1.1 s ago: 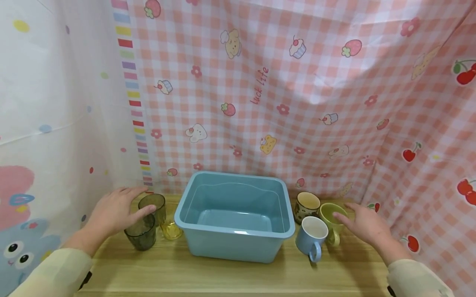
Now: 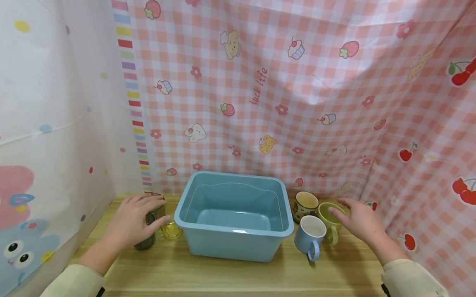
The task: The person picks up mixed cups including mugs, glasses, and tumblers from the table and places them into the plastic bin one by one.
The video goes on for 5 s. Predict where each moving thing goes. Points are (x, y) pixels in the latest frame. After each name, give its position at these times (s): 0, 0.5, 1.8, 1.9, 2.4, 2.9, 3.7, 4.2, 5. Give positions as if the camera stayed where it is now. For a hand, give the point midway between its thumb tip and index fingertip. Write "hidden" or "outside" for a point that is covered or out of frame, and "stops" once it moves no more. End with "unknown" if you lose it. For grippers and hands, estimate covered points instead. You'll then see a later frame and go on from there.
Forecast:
left hand: (171, 208) (181, 216) (188, 219) (189, 219) (183, 224) (185, 228) stops
right hand: (328, 201) (328, 201) (325, 206) (326, 206) (326, 212) (321, 223) (311, 242) (310, 244) (307, 246)

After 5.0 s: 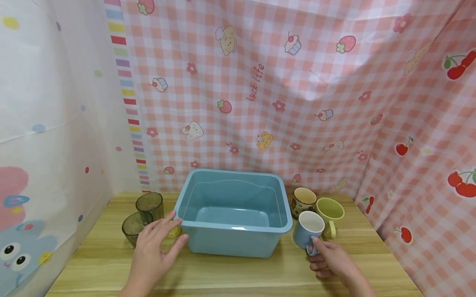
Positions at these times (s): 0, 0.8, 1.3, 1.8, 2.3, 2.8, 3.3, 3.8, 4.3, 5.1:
light blue mug: (309, 230) (309, 230) (313, 233) (315, 235) (312, 235) (310, 236) (310, 233) (310, 228) (314, 220) (316, 210)
right hand: (305, 241) (310, 240) (322, 239) (325, 236) unknown

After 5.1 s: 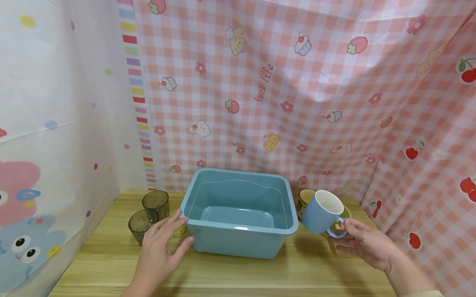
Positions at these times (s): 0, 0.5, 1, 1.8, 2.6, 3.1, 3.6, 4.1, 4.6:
light blue mug: (323, 212) (326, 198) (321, 185) (292, 166) (262, 169) (254, 172) (238, 182) (220, 186) (216, 184)
right hand: (335, 222) (339, 209) (336, 197) (307, 179) (278, 176) (270, 178) (255, 182) (240, 185) (236, 180)

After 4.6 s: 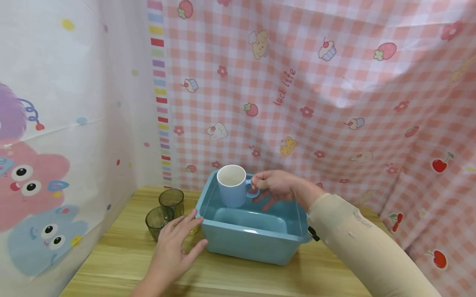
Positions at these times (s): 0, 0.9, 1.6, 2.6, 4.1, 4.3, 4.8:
light blue mug: (232, 186) (222, 193) (221, 211) (220, 217) stops
right hand: (252, 183) (241, 187) (239, 205) (238, 216) (235, 224) (236, 222) (241, 203)

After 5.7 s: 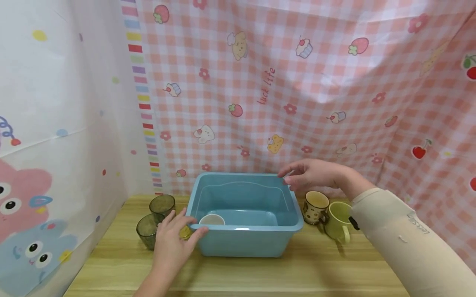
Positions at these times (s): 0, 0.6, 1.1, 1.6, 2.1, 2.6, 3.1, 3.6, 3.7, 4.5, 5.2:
right hand: (279, 179) (319, 181) (333, 191) (343, 199) (335, 223) (337, 224) (341, 230) (343, 230) (343, 230) (345, 230) (348, 229)

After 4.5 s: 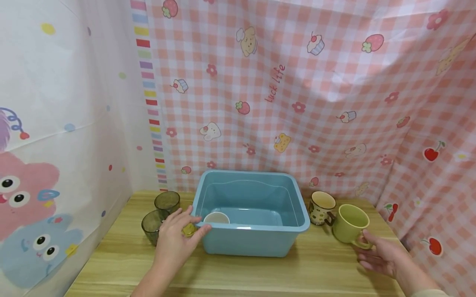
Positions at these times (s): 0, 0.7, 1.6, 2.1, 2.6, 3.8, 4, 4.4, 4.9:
green mug: (350, 224) (351, 223) (362, 215) (372, 207) (376, 199) (353, 174) (345, 170) (330, 165) (305, 155)
right hand: (352, 232) (355, 231) (370, 223) (381, 216) (386, 212) (364, 187) (357, 183) (343, 176) (318, 165)

